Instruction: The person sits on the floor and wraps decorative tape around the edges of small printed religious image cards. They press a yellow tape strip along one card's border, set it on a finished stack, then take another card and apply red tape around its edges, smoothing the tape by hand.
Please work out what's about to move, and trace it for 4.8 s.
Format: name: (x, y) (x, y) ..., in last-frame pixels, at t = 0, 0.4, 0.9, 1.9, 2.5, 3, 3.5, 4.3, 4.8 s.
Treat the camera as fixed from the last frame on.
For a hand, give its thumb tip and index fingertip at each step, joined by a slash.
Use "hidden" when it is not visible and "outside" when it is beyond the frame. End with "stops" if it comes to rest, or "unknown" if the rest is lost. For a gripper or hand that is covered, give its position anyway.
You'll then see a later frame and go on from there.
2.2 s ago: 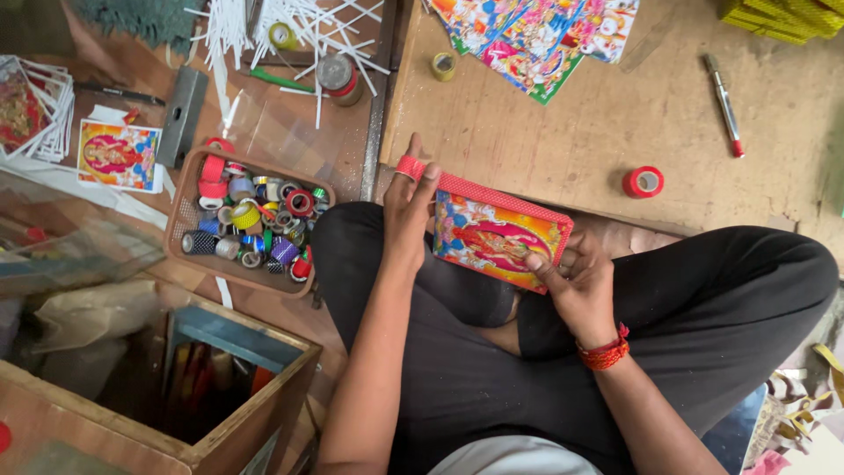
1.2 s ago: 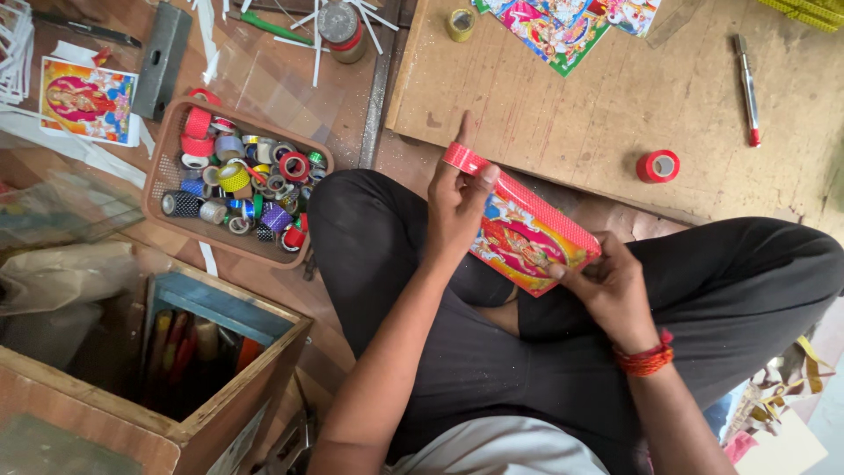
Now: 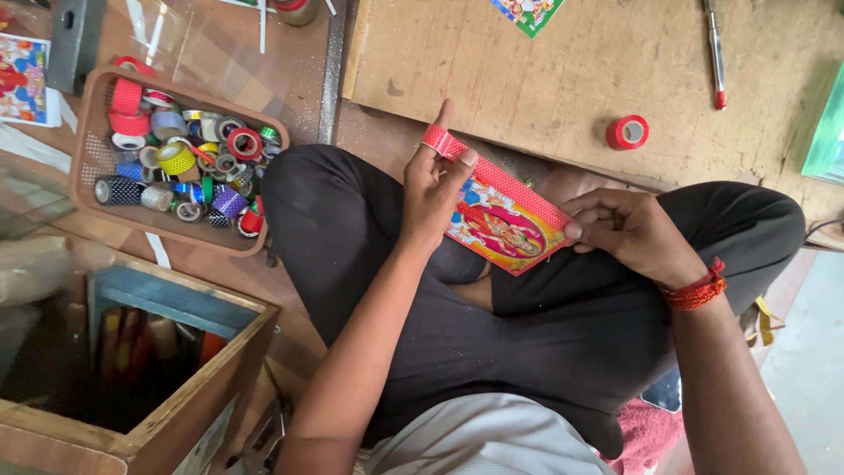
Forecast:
red-bordered deity picture card: (505, 220) (507, 220) (498, 220) (525, 89) (561, 70) (549, 95) (549, 100) (596, 112) (690, 195)
thin red dotted tape roll: (439, 140) (438, 141) (429, 136) (440, 40) (467, 24) (460, 60) (461, 57) (488, 55) (581, 109)
left hand: (474, 154)/(448, 104) (474, 150)/(445, 104) (443, 136)/(439, 98) (496, 45)/outside (526, 27)/outside (510, 54)/(460, 7) (488, 48)/(466, 6) (506, 61)/(494, 18) (614, 150)/(605, 67)
right hand: (576, 230)/(565, 210) (565, 234)/(552, 196) (463, 169)/(481, 153) (518, 86)/(528, 19) (534, 110)/(572, 31) (554, 137)/(575, 71) (512, 83)/(506, 56) (668, 129)/(685, 115) (796, 191)/(800, 187)

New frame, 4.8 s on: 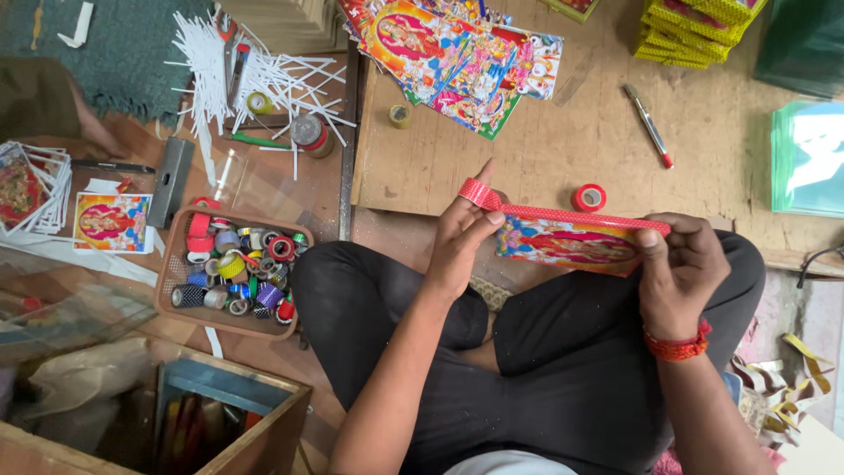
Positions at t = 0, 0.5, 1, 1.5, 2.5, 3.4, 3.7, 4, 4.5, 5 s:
red-bordered deity picture card: (578, 241) (600, 257) (601, 262) (596, 268) (494, 221) (507, 191) stops
thin red dotted tape roll: (477, 194) (515, 209) (519, 215) (508, 230) (409, 232) (646, 244) hidden hidden hidden hidden
thick red dotted tape roll: (589, 198) (589, 198) (589, 198) (589, 198) (589, 198) (589, 198) (589, 198) (593, 207) (546, 305) (542, 312)
left hand: (501, 217)/(492, 165) (540, 233)/(534, 183) (541, 239)/(542, 193) (524, 252)/(527, 210) (447, 229)/(415, 211) (542, 271)/(539, 232) (590, 226)/(596, 200) (624, 218)/(618, 200) (568, 298)/(572, 258) (534, 309)/(544, 267)
right hand: (647, 228)/(655, 225) (690, 228)/(690, 227) (689, 229)/(688, 228) (675, 228)/(675, 226) (579, 212)/(599, 178) (735, 277)/(697, 250) (833, 238)/(798, 229) (688, 231)/(684, 212) (565, 286)/(554, 279) (554, 318)/(548, 301)

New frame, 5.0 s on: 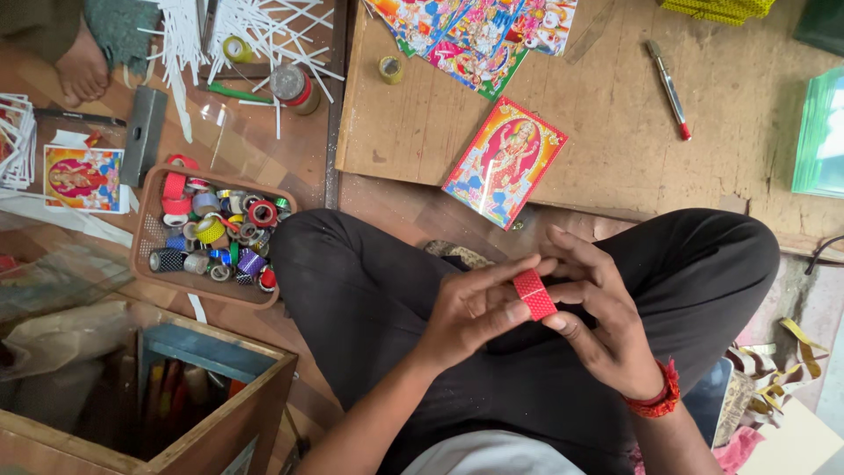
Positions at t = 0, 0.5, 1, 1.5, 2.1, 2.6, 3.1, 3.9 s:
thick red dotted tape roll: (534, 294) (548, 315) (556, 321) (555, 313) (561, 304) (569, 327) (568, 324) (560, 324)
left hand: (523, 309)/(537, 258) (548, 344)/(546, 282) (552, 337)/(552, 280) (546, 336)/(550, 265) (561, 334)/(580, 314) (559, 336)/(562, 295) (549, 340)/(549, 287) (558, 349)/(550, 288)
right hand: (544, 318)/(539, 297) (572, 332)/(554, 314) (572, 335)/(546, 310) (577, 335)/(553, 317) (570, 328)/(558, 305) (601, 331)/(560, 320) (602, 338)/(567, 327) (574, 341)/(554, 319)

